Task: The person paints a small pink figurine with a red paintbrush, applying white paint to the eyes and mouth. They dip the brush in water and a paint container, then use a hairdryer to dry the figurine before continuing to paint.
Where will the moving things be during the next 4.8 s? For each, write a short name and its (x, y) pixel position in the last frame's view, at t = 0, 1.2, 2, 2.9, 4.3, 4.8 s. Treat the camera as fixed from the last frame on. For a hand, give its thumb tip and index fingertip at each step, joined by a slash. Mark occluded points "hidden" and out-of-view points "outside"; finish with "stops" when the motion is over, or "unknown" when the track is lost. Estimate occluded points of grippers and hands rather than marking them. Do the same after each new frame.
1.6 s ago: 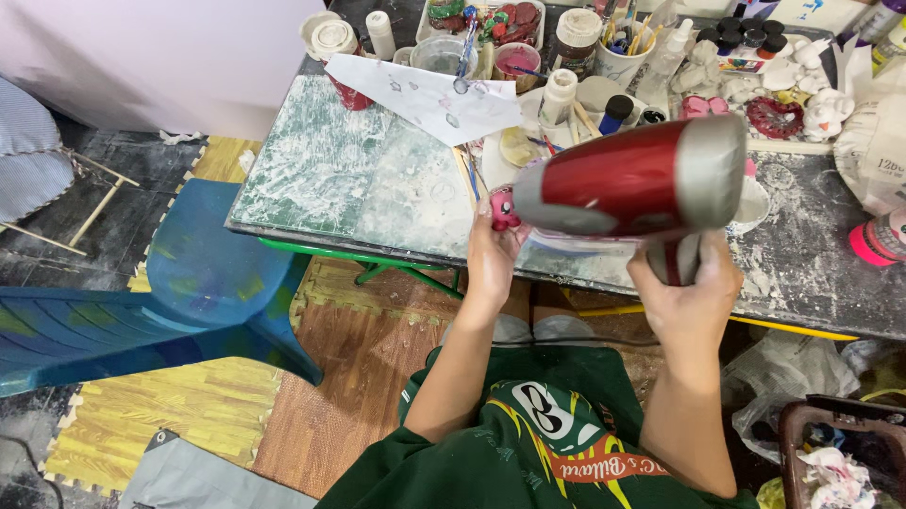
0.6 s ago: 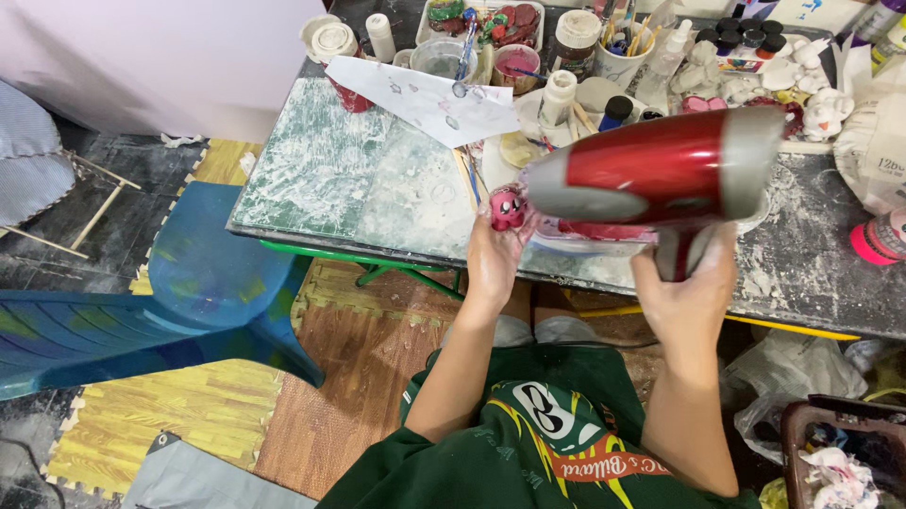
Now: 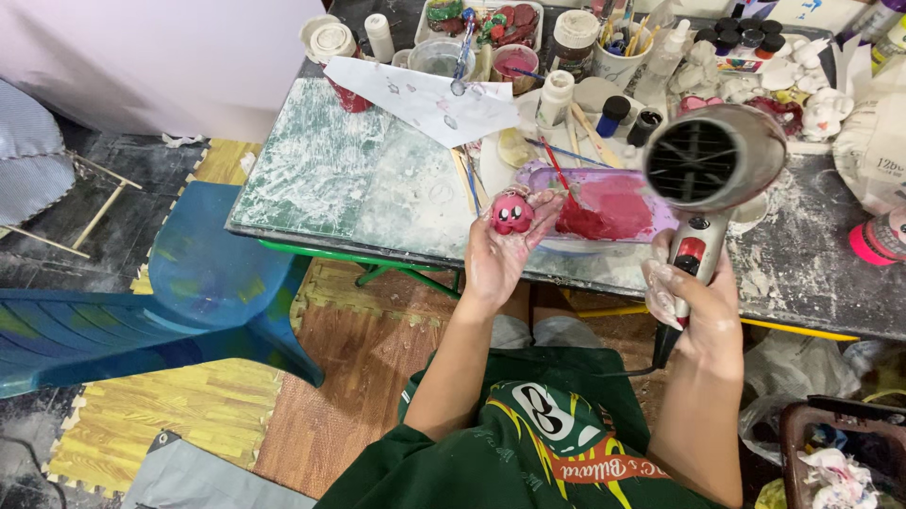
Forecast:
red and silver hairdryer: (712, 167) (705, 177) (702, 184) (631, 203) (532, 6) (400, 84)
small pink figurine: (511, 213) (510, 208) (514, 209) (504, 207) (415, 206) (349, 216)
white paper sheet with printed picture: (429, 100) (429, 100) (429, 100) (429, 100) (429, 100) (412, 150)
left hand: (491, 211)/(528, 190) (489, 201)/(523, 178) (492, 205)/(518, 185) (489, 211)/(501, 187) (393, 205)/(422, 185) (325, 214)/(353, 193)
right hand: (660, 271)/(678, 240) (655, 264)/(653, 246) (649, 251)/(693, 229) (637, 253)/(672, 241) (505, 85)/(504, 77) (420, 162)/(441, 131)

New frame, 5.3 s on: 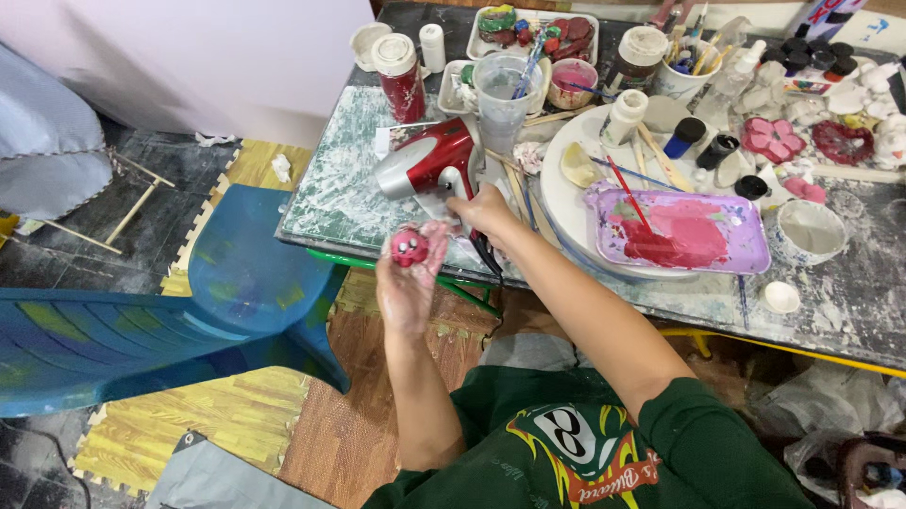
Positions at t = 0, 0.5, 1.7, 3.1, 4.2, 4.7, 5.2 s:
small pink figurine: (409, 247) (453, 240) (555, 207) (566, 192) stops
red paintbrush: (630, 195) (630, 195) (647, 147) (524, 31) (536, 58) (527, 45) (523, 56)
left hand: (385, 244)/(415, 224) (434, 236)/(466, 217) (538, 197)/(572, 188) (551, 183)/(593, 176) stops
right hand: (449, 204)/(453, 201) (509, 244)/(504, 226) (672, 193)/(664, 182) (528, 41)/(534, 31) (534, 77)/(545, 72) (526, 49)/(544, 44) (518, 71)/(529, 63)

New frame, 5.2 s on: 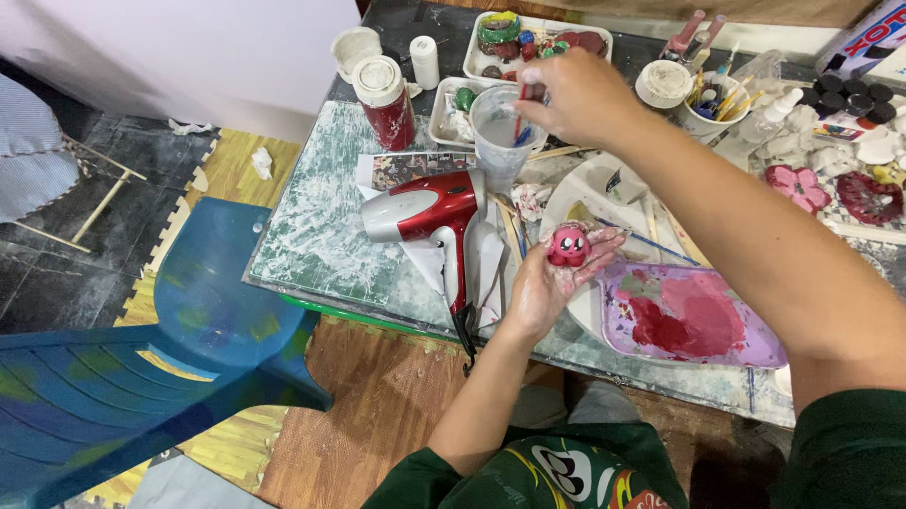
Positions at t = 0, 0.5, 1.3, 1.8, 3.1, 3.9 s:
small pink figurine: (569, 246) (569, 247) (569, 250) (570, 252) (528, 257) (472, 266)
red paintbrush: (522, 102) (524, 78) (533, 109) (526, 93) (904, 112) hidden
left hand: (547, 236)/(599, 229) (549, 235)/(603, 230) (552, 241)/(600, 231) (551, 241)/(601, 233) (508, 250)/(545, 237) (451, 262)/(478, 242)
right hand: (515, 108)/(528, 98) (516, 77)/(531, 68) (545, 110)/(546, 100) (544, 85)/(553, 82) outside (533, 192)/(537, 184)

